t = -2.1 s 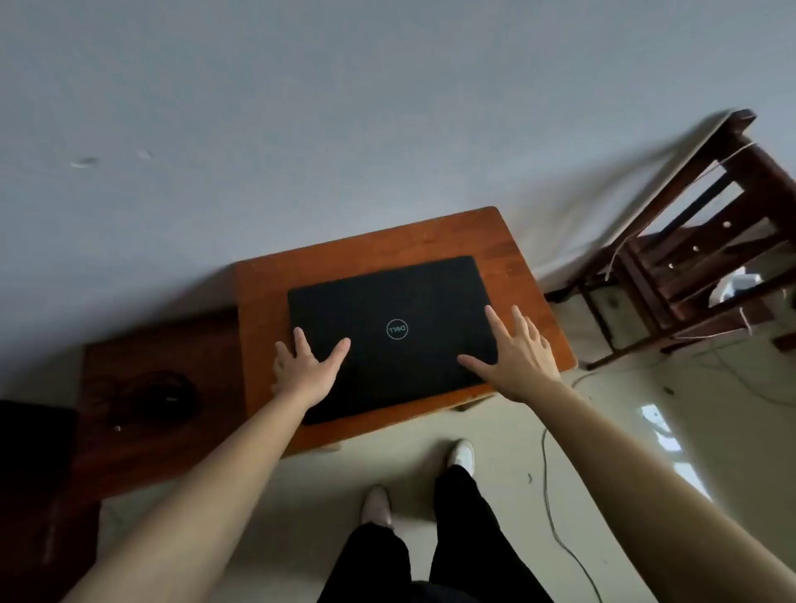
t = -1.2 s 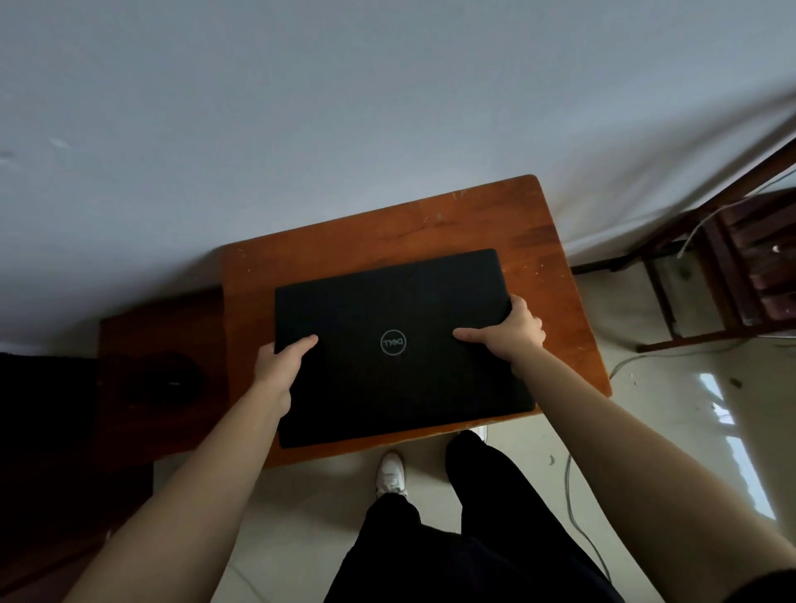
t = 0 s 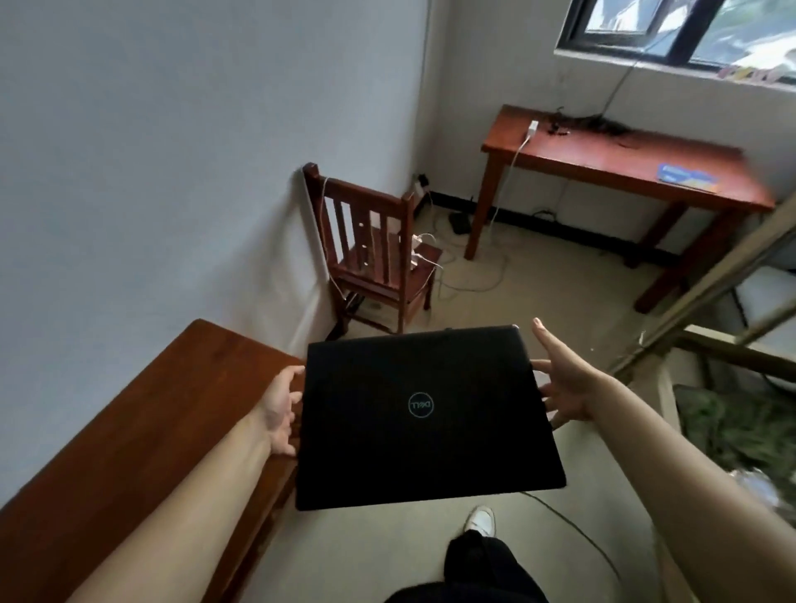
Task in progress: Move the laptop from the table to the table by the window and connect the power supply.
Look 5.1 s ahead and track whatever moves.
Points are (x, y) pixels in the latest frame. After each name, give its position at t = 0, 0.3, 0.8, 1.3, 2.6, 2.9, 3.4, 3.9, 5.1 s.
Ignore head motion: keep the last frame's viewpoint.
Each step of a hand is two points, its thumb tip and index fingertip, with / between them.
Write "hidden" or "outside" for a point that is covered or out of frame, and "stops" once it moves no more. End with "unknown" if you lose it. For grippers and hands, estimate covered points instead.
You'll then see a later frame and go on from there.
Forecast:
black Dell laptop: (423, 414) (509, 367) (585, 285) (608, 200) (621, 137) (609, 142) (607, 153) stops
left hand: (307, 365)/(313, 394) (405, 295)/(407, 333) (502, 223)/(496, 256) (549, 152)/(543, 179) (586, 113)/(597, 119) (585, 116)/(592, 118) (581, 122)/(571, 141) (586, 123)/(574, 144) (589, 110)/(578, 106)
right hand: (533, 320)/(519, 363) (620, 299)/(592, 341) (695, 228)/(655, 270) (699, 162)/(670, 191) (664, 123)/(654, 138) (649, 130)/(641, 150) (647, 133)/(643, 156) (653, 134)/(651, 155) (627, 121)/(631, 120)

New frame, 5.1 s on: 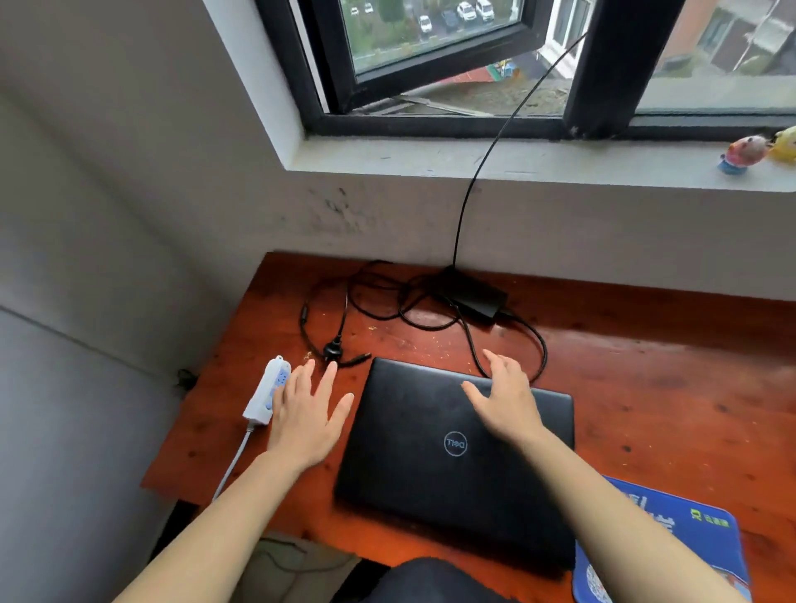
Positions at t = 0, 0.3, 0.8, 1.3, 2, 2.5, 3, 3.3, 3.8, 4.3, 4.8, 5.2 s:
white power strip: (266, 390) (266, 390) (266, 390) (266, 390) (266, 390) (266, 390) (266, 390) (266, 390) (266, 390) (274, 382) (285, 386) (289, 391)
black laptop charger with cables: (423, 302) (423, 302) (423, 302) (415, 302) (413, 302) (412, 300) (409, 297) (410, 297) (407, 296) (395, 295) (388, 294) (377, 292)
left hand: (344, 392)/(329, 361) (314, 390)/(299, 357) (336, 387)/(339, 360) (351, 369)/(355, 359) (352, 369)/(359, 367) (351, 367)/(360, 365) (347, 351)/(339, 347) (351, 364)/(350, 371) (347, 361)/(346, 367) (276, 373)/(261, 352) (284, 380)/(274, 374) (290, 385)/(281, 382)
right hand: (466, 384)/(489, 352) (420, 392)/(434, 352) (379, 424)/(408, 380) (381, 438)/(406, 386) (381, 439)/(406, 386) (382, 439)/(406, 388) (382, 438)/(406, 386) (382, 438)/(406, 386) (385, 438)/(407, 386) (340, 354)/(342, 322) (346, 324)/(353, 325) (330, 338)/(342, 333)

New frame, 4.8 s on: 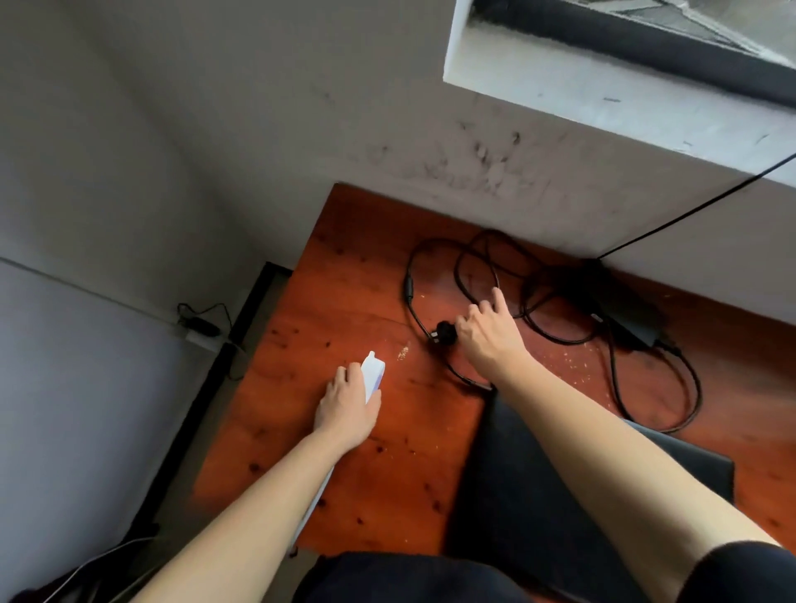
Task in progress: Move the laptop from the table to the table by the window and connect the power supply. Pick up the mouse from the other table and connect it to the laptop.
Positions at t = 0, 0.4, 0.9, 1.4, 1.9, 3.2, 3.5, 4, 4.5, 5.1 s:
white power strip: (367, 385) (377, 398) (371, 417) (384, 454) (397, 469) (432, 468) (432, 464) (419, 432) (390, 402) (388, 423)
black laptop charger with cables: (545, 305) (558, 314) (578, 344) (579, 350) (581, 351) (575, 335) (571, 329) (552, 312) (546, 302) (546, 302)
left hand: (377, 387)/(359, 373) (387, 396)/(370, 386) (381, 425)/(362, 420) (367, 403)/(386, 418) (389, 416)/(401, 420) (423, 411)/(426, 405) (424, 405)/(434, 405) (428, 436)/(393, 386) (393, 402)/(371, 371) (400, 438)/(366, 380)
right hand: (469, 328)/(469, 326) (466, 357)/(476, 349) (450, 432)/(464, 440) (437, 448)/(438, 432) (438, 449)/(442, 431) (461, 444)/(477, 447) (455, 439)/(477, 436) (477, 420)/(456, 385) (478, 448)/(493, 399) (554, 410)/(565, 345)

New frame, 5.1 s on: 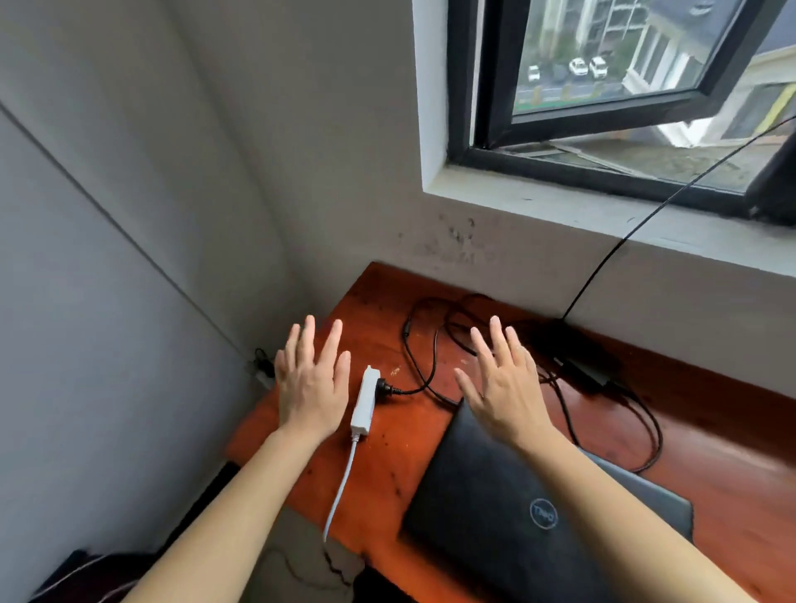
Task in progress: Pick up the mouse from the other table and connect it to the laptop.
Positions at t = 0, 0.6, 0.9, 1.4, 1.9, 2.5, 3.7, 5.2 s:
left hand: (346, 354)/(337, 326) outside unknown
right hand: (460, 370)/(477, 334) outside unknown

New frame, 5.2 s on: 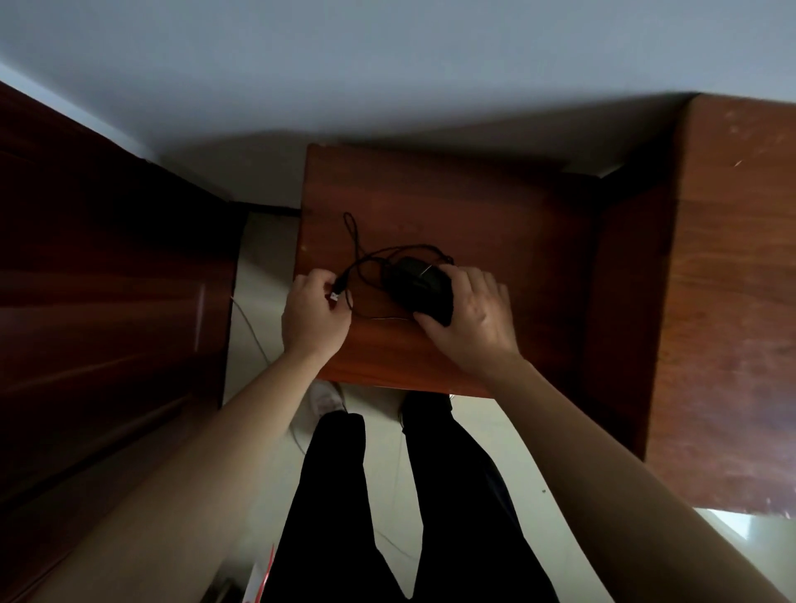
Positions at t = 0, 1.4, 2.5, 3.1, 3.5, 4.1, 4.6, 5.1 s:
black wired mouse: (420, 288) hidden outside outside hidden hidden hidden outside
right hand: (423, 314)/(445, 272) outside outside outside unknown

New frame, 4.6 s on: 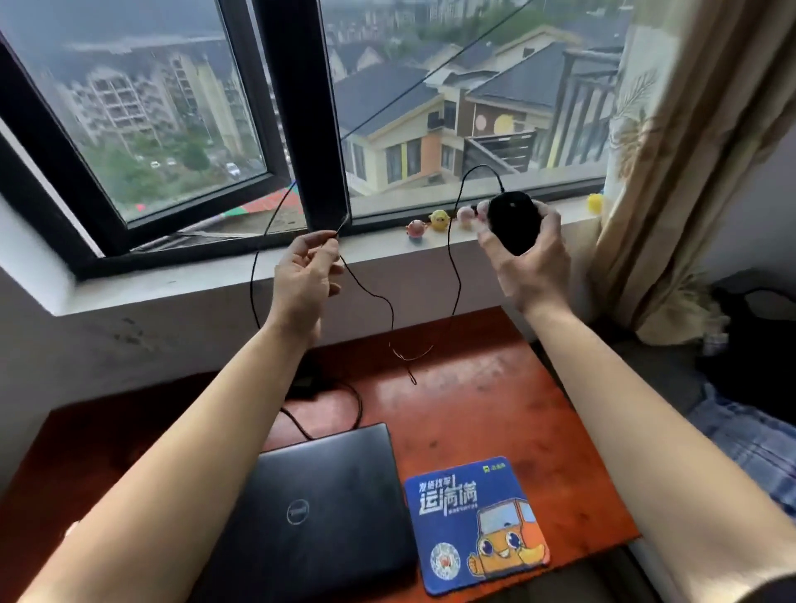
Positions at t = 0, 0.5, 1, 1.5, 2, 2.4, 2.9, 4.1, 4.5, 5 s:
black wired mouse: (514, 223) (464, 453) (459, 498) (458, 499) (414, 516) (387, 516) (372, 511) (367, 513) stops
left hand: (332, 241)/(336, 236) (353, 458)/(357, 460) (343, 490)/(345, 490) (296, 483)/(300, 483) (170, 484)/(167, 479) (139, 556)/(138, 554) (151, 582)/(156, 558) (161, 559)/(171, 547) (165, 551)/(174, 540) (168, 549)/(179, 538)
right hand: (484, 227)/(522, 209) (443, 459)/(473, 445) (437, 510)/(477, 496) (437, 511)/(482, 495) (284, 526)/(313, 474) (201, 599)/(229, 532) stops

